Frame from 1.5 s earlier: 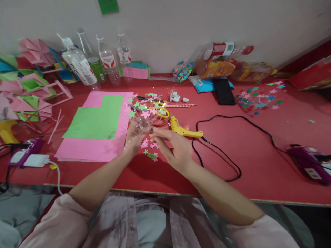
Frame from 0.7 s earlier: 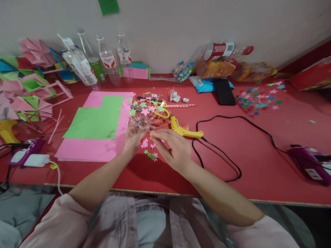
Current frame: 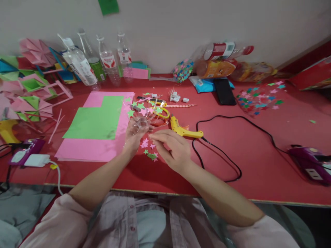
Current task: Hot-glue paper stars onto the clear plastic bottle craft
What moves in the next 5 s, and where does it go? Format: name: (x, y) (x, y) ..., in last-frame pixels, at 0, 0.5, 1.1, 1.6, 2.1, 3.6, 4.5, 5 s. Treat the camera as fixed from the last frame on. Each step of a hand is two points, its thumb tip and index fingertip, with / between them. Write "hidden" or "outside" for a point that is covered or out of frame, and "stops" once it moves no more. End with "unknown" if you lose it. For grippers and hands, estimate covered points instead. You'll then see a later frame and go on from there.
clear plastic bottle craft with pink and green stars: (144, 116) (143, 116) (144, 106) (141, 113) (143, 115) (149, 120) (144, 118) (144, 116)
left hand: (150, 125)/(143, 121) (151, 126)/(144, 122) (152, 120)/(146, 113) (149, 122)/(143, 118) (150, 123)/(143, 119) (155, 131)/(148, 128) (154, 127)/(145, 122) (153, 127)/(145, 121)
right hand: (155, 140)/(148, 137) (154, 139)/(150, 138) (153, 130)/(151, 129) (154, 133)/(149, 131) (155, 136)/(152, 137) (162, 132)/(157, 131) (158, 133)/(155, 129) (159, 134)/(156, 129)

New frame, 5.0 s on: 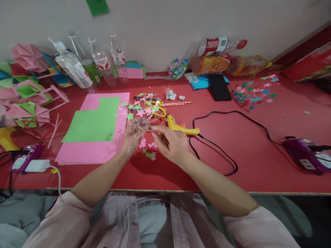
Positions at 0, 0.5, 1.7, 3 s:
left hand: (149, 127)/(141, 121) (150, 126)/(141, 122) (153, 131)/(144, 128) (154, 129)/(142, 126)
right hand: (155, 134)/(151, 130) (150, 140)/(150, 140) (154, 135)/(150, 135) (154, 139)/(151, 142)

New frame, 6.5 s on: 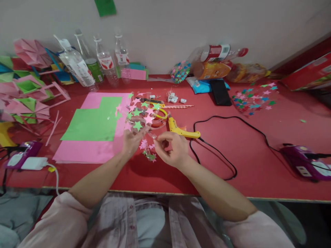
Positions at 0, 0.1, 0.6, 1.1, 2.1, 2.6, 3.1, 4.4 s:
clear plastic bottle craft with pink and green stars: (139, 117) (137, 116) (135, 116) (135, 116) (135, 116) (140, 118) (137, 115) (149, 124)
left hand: (148, 126)/(144, 127) (150, 125)/(146, 128) (150, 124)/(140, 122) (149, 124)/(142, 124) (147, 124)/(140, 123) (151, 125)/(143, 123) (149, 125)/(139, 123) (153, 132)/(144, 128)
right hand: (157, 140)/(156, 141) (159, 141)/(156, 143) (150, 148)/(143, 147) (155, 141)/(149, 139) (151, 142)/(145, 143) (151, 146)/(147, 147) (155, 140)/(151, 137) (162, 134)/(156, 137)

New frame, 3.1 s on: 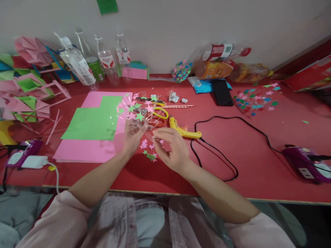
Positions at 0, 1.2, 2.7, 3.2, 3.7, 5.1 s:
clear plastic bottle craft with pink and green stars: (138, 115) (150, 123) (142, 118) (137, 117) (138, 116) (144, 117)
left hand: (150, 125)/(140, 123) (154, 131)/(145, 128) (148, 128)/(138, 125) (149, 126)/(140, 120) unknown
right hand: (156, 140)/(152, 137) (163, 134)/(157, 137) (160, 138)/(161, 138) (153, 143)/(150, 144) (151, 143)/(147, 141) (156, 142)/(151, 135)

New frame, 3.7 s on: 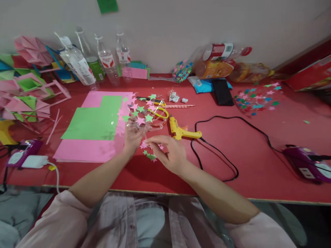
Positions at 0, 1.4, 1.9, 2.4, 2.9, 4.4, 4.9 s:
clear plastic bottle craft with pink and green stars: (138, 116) (144, 117) (139, 116) (142, 116) (149, 123) (146, 118) (146, 120)
right hand: (152, 143)/(147, 141) (156, 142)/(151, 135) (152, 142)/(147, 140) (154, 141)/(149, 142) (159, 137)/(154, 138) (148, 142)/(146, 140) (150, 141)/(147, 140)

